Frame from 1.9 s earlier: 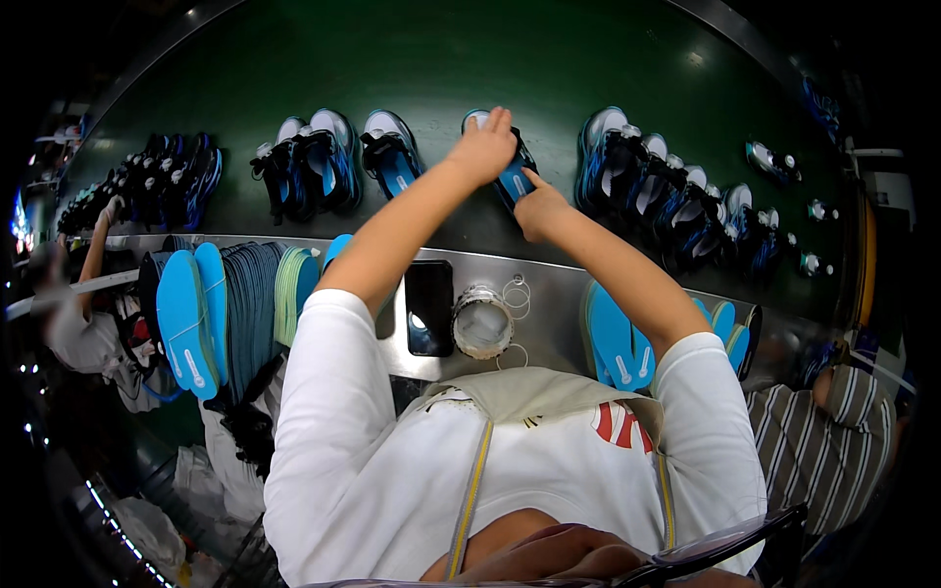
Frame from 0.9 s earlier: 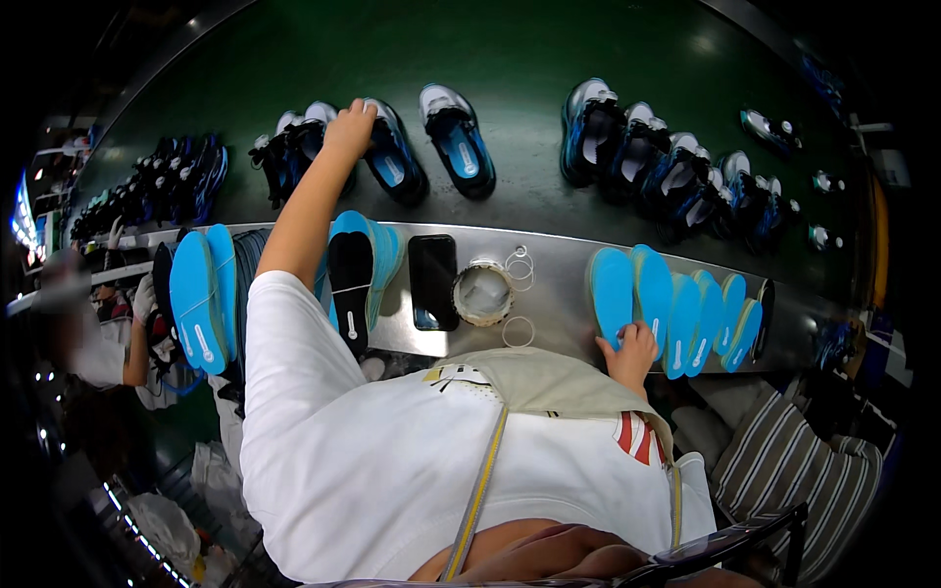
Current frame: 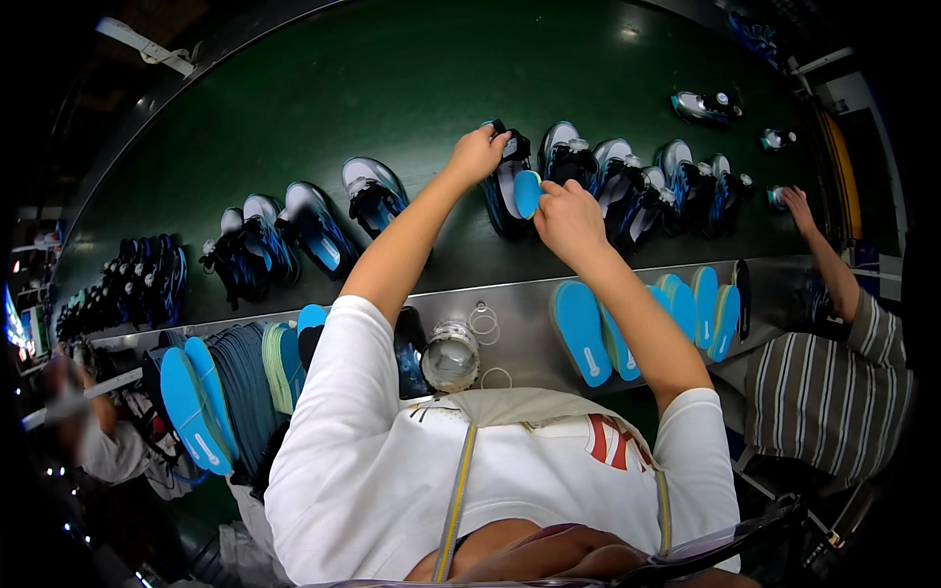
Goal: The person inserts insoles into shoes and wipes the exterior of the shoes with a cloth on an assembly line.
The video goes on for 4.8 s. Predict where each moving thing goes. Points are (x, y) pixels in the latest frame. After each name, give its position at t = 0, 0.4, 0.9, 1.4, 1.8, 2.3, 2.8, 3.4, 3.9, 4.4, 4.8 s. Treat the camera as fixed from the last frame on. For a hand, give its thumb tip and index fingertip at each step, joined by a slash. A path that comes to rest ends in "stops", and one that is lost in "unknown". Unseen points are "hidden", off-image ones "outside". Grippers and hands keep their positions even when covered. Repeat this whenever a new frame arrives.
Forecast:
black, silver and blue sneaker: (507, 184) (495, 190) (495, 191) (499, 194) (498, 199) (501, 193) (481, 192) stops
black, silver and blue sneaker: (565, 162) (565, 162) (565, 162) (565, 162) (565, 162) (565, 162) (565, 162) (551, 204) (542, 198) stops
blue insole: (528, 194) (504, 187) (501, 190) (505, 195) (508, 200) (512, 207) (505, 218) stops
blue insole: hidden hidden hidden hidden hidden (645, 309) (649, 315) (634, 220) (574, 236) (552, 209) (546, 200)
left hand: (508, 135)/(496, 138) (496, 153)/(482, 154) (495, 157)/(483, 162) (492, 161)/(480, 166) (489, 164)/(478, 162) (489, 174)/(487, 165) (482, 124)/(471, 130) (556, 156)/(534, 157) (529, 152)/(511, 161) (535, 161)/(517, 158) (538, 160)/(515, 164)
right hand: (539, 213)/(544, 212) (508, 207)/(510, 200) (510, 215)/(512, 212) (503, 210)/(503, 208) (510, 222)/(508, 216) (501, 246)/(510, 233) (642, 352)/(661, 342) (641, 242)/(639, 241) (556, 232)/(563, 238) (545, 229)/(552, 217) (535, 220)/(535, 216)

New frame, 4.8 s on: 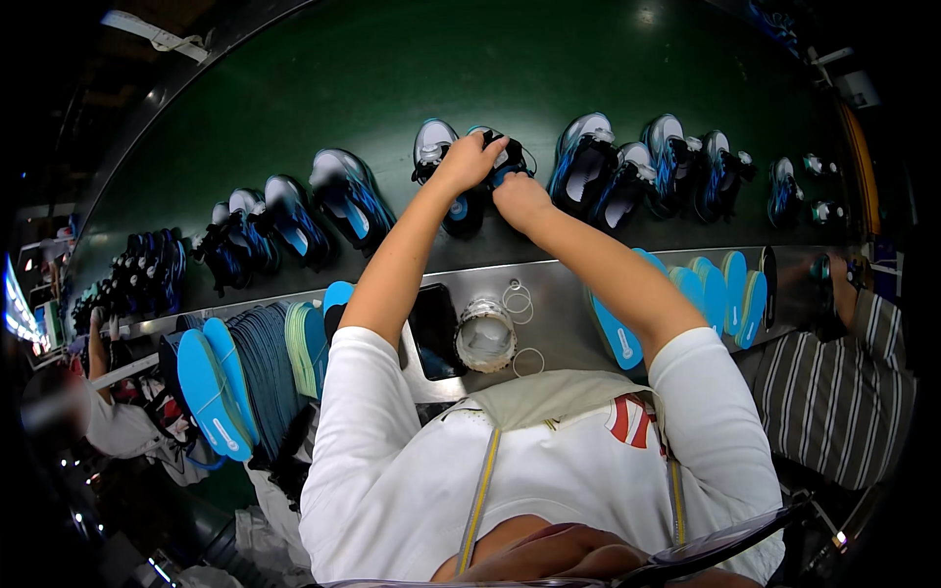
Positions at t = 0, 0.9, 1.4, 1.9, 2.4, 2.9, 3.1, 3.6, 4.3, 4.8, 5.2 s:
black, silver and blue sneaker: (582, 165) (582, 165) (582, 165) (582, 165) (588, 185) (589, 178) (591, 178) (588, 177) (587, 178) (600, 186) (603, 184)
black, silver and blue sneaker: (623, 187) (623, 187) (626, 172) (629, 152) stops
blue insole: (503, 179) (508, 190) stops
blue insole: (617, 326) (617, 326) (617, 326) (656, 304) (708, 216) (622, 180) (628, 191) (617, 190) (604, 189) (612, 193) (613, 198)
blue insole: hidden hidden hidden (709, 300) (709, 300) (709, 300) (709, 300) (709, 300) (709, 300) (715, 291) (726, 290)
left hand: (505, 141)/(486, 147) (490, 167)/(485, 158) (472, 171)/(471, 163) (550, 124)/(536, 130) (605, 144)/(580, 136) (596, 138)/(582, 149) (600, 144)/(578, 149) (599, 145)/(580, 152) (588, 162)/(581, 147) (579, 146)/(575, 149) (610, 111)/(594, 125)
right hand: (509, 202)/(510, 198) (507, 236)/(523, 228) (609, 219)/(615, 202) (627, 336)/(644, 322) (666, 254)/(673, 242) (600, 196)/(602, 186) (617, 212)/(616, 199) (597, 197)/(596, 191) (602, 222)/(602, 204) (690, 317)/(704, 297) (717, 331)/(727, 326)

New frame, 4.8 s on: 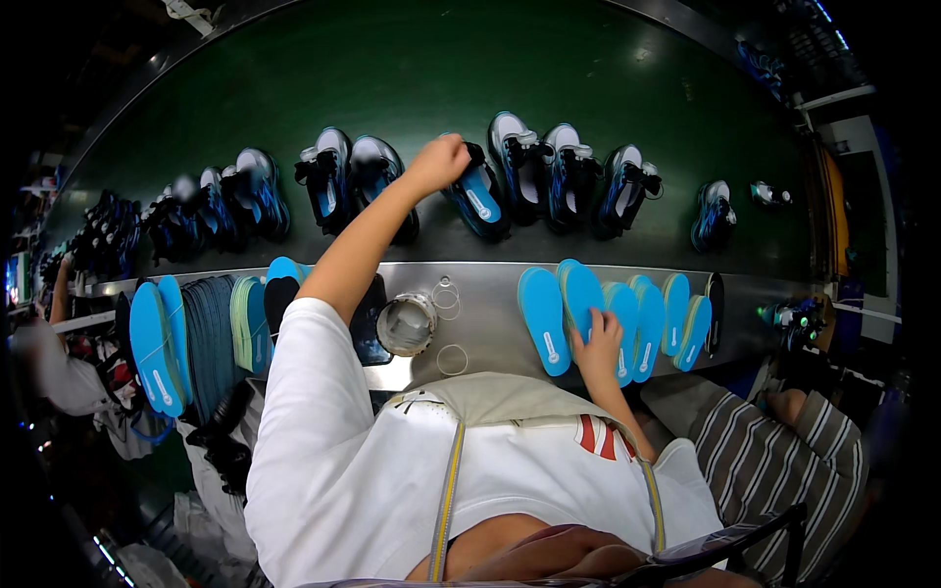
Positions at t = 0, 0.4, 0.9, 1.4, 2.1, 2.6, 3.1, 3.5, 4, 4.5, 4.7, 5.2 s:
black, silver and blue sneaker: (566, 176) (566, 176) (566, 176) (566, 176) (566, 176) (566, 176) (566, 176) (566, 176) (572, 181) (578, 196) stops
blue insole: (584, 304) (599, 305) (568, 197) (527, 183) (523, 179) (519, 174) (534, 188) (537, 203) stops
blue insole: (544, 320) (544, 320) (544, 320) (544, 320) (544, 320) (544, 320) (544, 320) (551, 311) (601, 275) (552, 194) (550, 190) hidden
left hand: (461, 151)/(460, 154) (483, 117)/(465, 131) (536, 142)/(516, 138) (527, 148)/(503, 149) (525, 142)/(501, 151) (524, 152)/(512, 131) (506, 158)/(504, 151) (504, 113)/(499, 122) (582, 179)/(580, 149) (589, 160)/(565, 160) stops
right hand: (575, 330)/(592, 312) (602, 348)/(616, 345) (564, 203)/(567, 212) (535, 211)/(535, 206) (524, 201)/(524, 196) (514, 200)/(514, 198) (520, 226)/(522, 198) (571, 346)/(589, 334) (626, 314)/(644, 295) (586, 213)/(589, 212) (571, 211)/(577, 204) (571, 214)/(568, 212)

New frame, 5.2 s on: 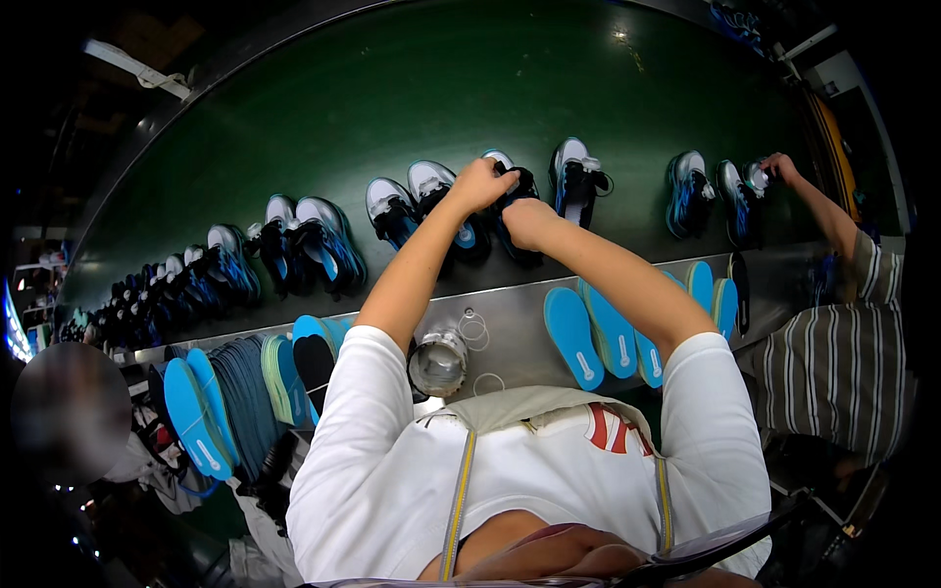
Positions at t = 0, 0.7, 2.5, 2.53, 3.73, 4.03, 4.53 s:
black, silver and blue sneaker: (575, 184) (575, 184) (575, 184) (575, 184) (592, 204) stops
blue insole: (612, 329) (612, 329) (645, 312) (646, 312) (619, 213) (616, 206) (609, 206)
left hand: (518, 176)/(495, 178) (516, 174)/(493, 177) (499, 141)/(490, 151) (508, 139)/(498, 148) (592, 171)/(571, 175) (594, 175)/(573, 176) (591, 172)/(570, 182)
right hand: (520, 231)/(518, 229) (514, 220)/(513, 212) (631, 352)/(652, 340) (632, 352)/(652, 340) (615, 225)/(618, 225) (606, 220)/(610, 210) (616, 226)/(616, 223)

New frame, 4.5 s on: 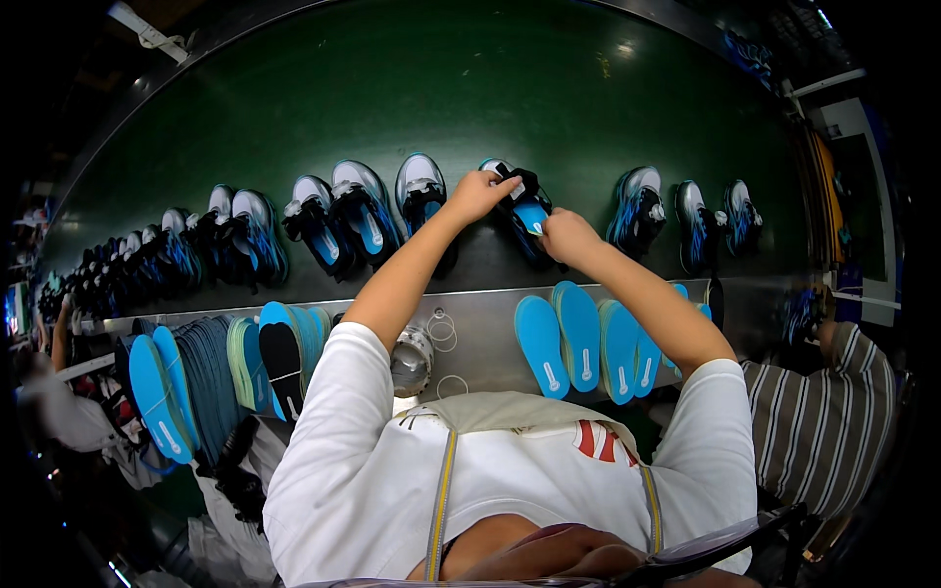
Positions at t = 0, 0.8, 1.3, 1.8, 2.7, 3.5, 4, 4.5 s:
blue insole: (541, 345) (541, 345) (541, 345) (559, 339) (675, 240) (647, 232) (633, 222) (641, 228)
left hand: (518, 181)/(500, 192) (523, 194)/(511, 172) (507, 196)/(505, 190) (496, 143)/(493, 154) (653, 176)/(626, 197) (648, 182)/(628, 184) (646, 183)/(624, 179) (642, 203)/(639, 188)
right hand: (546, 241)/(548, 238) (529, 237)/(532, 231) (547, 276)/(548, 248) (554, 377)/(573, 363) (677, 264)/(679, 258) (648, 254)/(648, 248) (632, 242)/(628, 238) (633, 249)/(634, 246)

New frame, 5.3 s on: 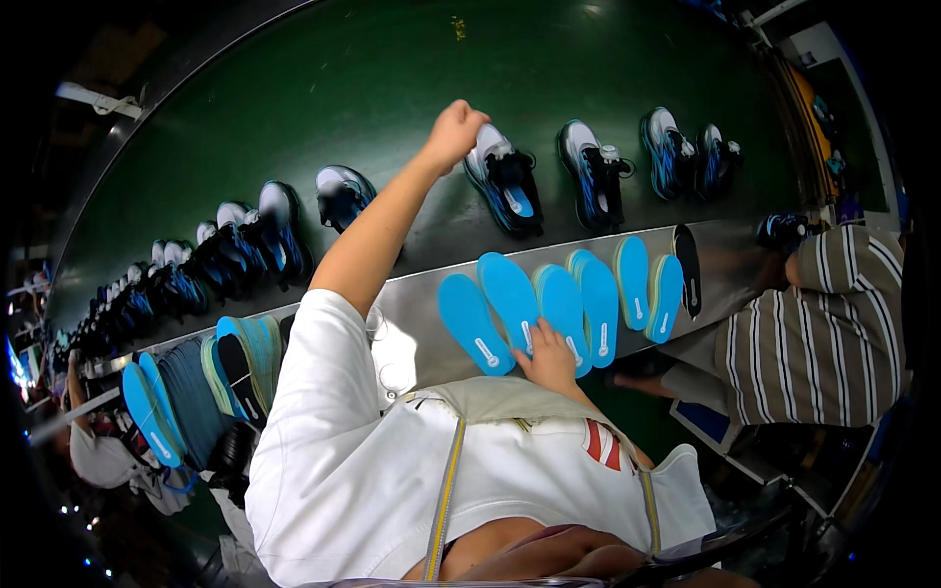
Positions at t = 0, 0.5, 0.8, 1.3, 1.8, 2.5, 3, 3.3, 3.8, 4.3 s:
black, silver and blue sneaker: (591, 175) (595, 176) (591, 177) (549, 167) (552, 170) (553, 176) (548, 165) stops
blue insole: (510, 301) (508, 300) (504, 304) (517, 330) (510, 326) (602, 212) (556, 173) (567, 179) (558, 176) hidden
left hand: (477, 116)/(476, 121) (614, 167)/(591, 139) (606, 167)/(598, 139) (557, 125)/(535, 127) (559, 127)/(535, 124) (558, 135)/(532, 136) (556, 139)/(536, 144) stops
right hand: (519, 353)/(533, 329) (507, 352)/(528, 330) (503, 352)/(519, 330) (548, 345)/(555, 330) (526, 361)/(535, 330) (613, 224)/(620, 227) (562, 190)/(565, 185) (575, 207)/(584, 192) (570, 186)/(571, 186) (557, 190)/(563, 188)

